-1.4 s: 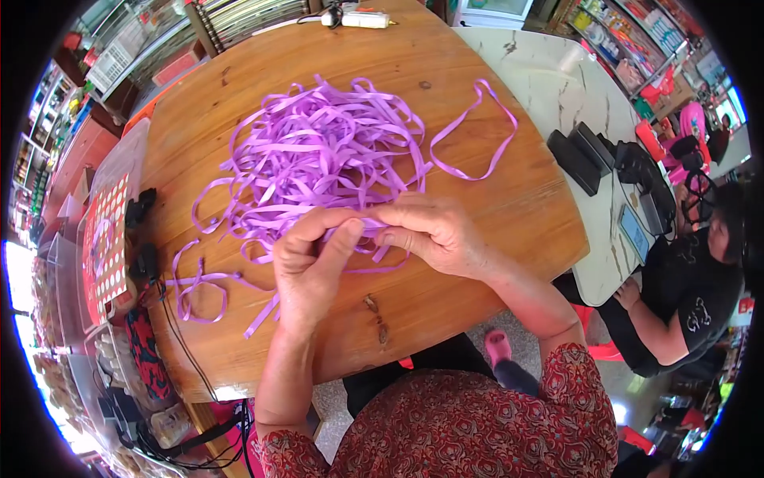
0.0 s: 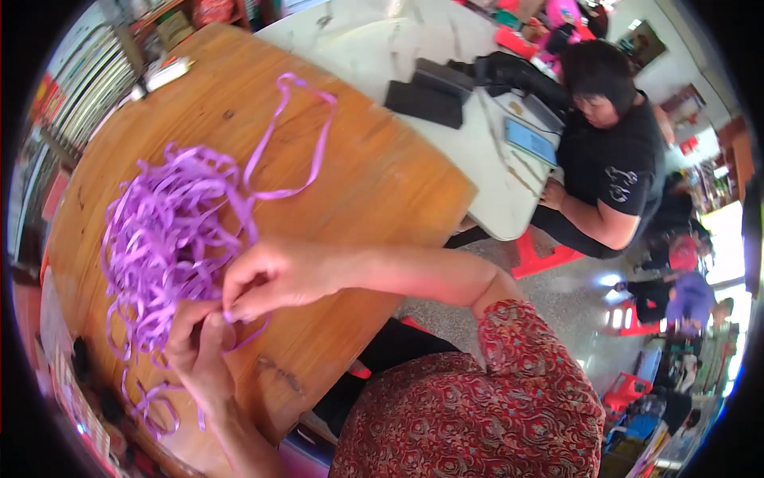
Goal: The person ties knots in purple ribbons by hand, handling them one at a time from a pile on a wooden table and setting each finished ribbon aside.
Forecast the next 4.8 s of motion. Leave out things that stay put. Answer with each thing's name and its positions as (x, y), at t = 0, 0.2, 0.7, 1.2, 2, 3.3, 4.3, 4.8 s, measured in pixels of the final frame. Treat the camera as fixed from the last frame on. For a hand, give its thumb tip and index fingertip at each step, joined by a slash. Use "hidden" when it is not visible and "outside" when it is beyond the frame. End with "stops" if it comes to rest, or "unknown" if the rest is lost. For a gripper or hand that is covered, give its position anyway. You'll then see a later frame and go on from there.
purple satin ribbon: (229, 318) (232, 299) (228, 295) (231, 297) (254, 333) (233, 303) (234, 298) (235, 294)
left hand: (217, 314)/(215, 308) (220, 301)/(212, 290) (232, 303)/(222, 291) (232, 301)/(231, 299) (225, 300)/(229, 296) (228, 311)/(218, 302) (234, 307)/(225, 296) (231, 306)/(229, 301)
right hand: (243, 319)/(236, 318) (246, 295)/(227, 299) (243, 294)/(212, 287) (241, 300)/(223, 281) (255, 304)/(217, 299) (230, 285)/(231, 290) (241, 288)/(237, 286) (246, 277)/(239, 272)

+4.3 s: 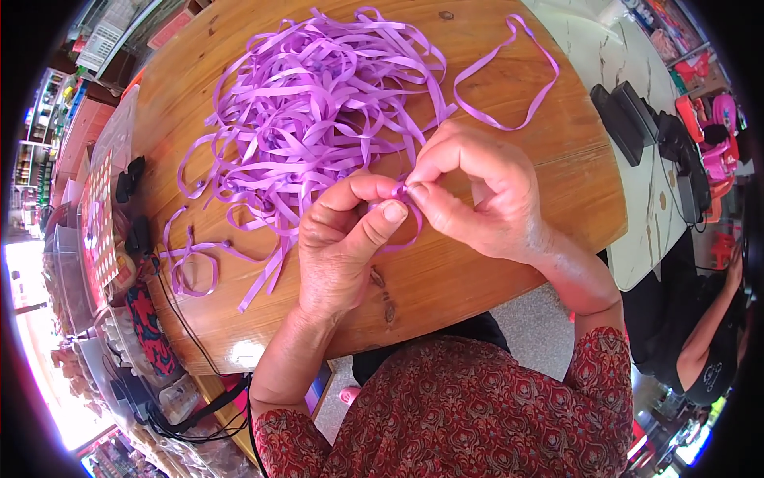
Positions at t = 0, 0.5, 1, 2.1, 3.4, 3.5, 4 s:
purple satin ribbon: (406, 198) (407, 194) (407, 202) (406, 207) (442, 170) (435, 178) (417, 174)
left hand: (399, 208)/(394, 190) (393, 204)/(395, 199) (394, 210)/(395, 213) (391, 213)/(389, 218) (184, 185)/(177, 165) (191, 177)/(165, 163) (361, 184)/(363, 182)
right hand: (419, 192)/(422, 187) (428, 182)/(430, 173) (418, 221)/(391, 173) (430, 208)/(419, 192) (500, 195)/(490, 177) (493, 198)/(483, 180) (488, 178)/(485, 150)

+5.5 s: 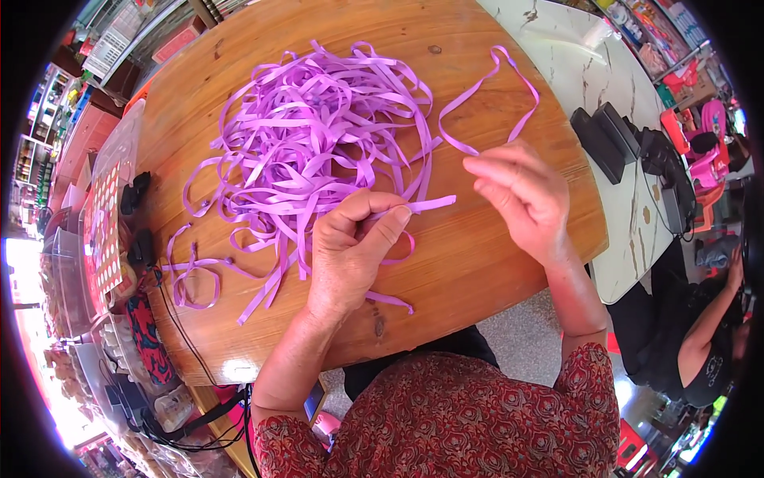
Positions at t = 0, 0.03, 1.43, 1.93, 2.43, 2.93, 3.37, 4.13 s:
left hand: (404, 212)/(406, 210) (404, 212)/(406, 211) (406, 216)/(408, 201) (399, 213)/(397, 192) (422, 227)/(421, 214) (420, 221)/(420, 206) (414, 216)/(412, 209) (410, 213)/(414, 209)
right hand: (473, 187)/(470, 160) (471, 196)/(468, 166) (439, 211)/(420, 180) (454, 234)/(448, 214) (461, 221)/(441, 206) (438, 210)/(421, 199) (424, 215)/(415, 189) (434, 223)/(401, 214)

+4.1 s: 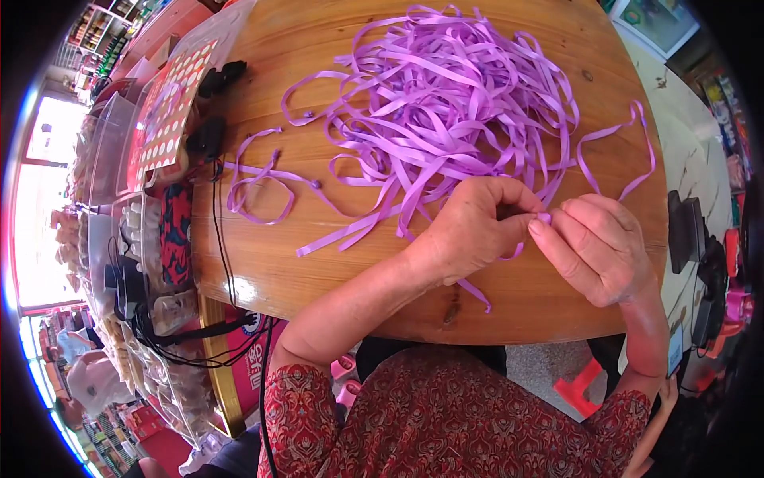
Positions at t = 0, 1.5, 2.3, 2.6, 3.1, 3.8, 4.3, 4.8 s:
purple satin ribbon: (540, 220) (550, 220) (537, 198) (541, 204) (537, 202) (528, 197) (537, 210) (539, 208)
left hand: (536, 219)/(538, 216) (539, 224)/(550, 211) (526, 199)/(535, 193) (529, 204)/(536, 196) (526, 201)/(532, 191) (519, 197)/(524, 194) (532, 205)/(532, 206) (536, 213)/(533, 207)
right hand: (559, 239)/(547, 219) (569, 214)/(560, 215) (546, 225)/(556, 210) (551, 219)/(558, 214) (544, 221)/(554, 212) (542, 202)/(549, 201) (545, 211)/(548, 199) (552, 212)/(552, 205)

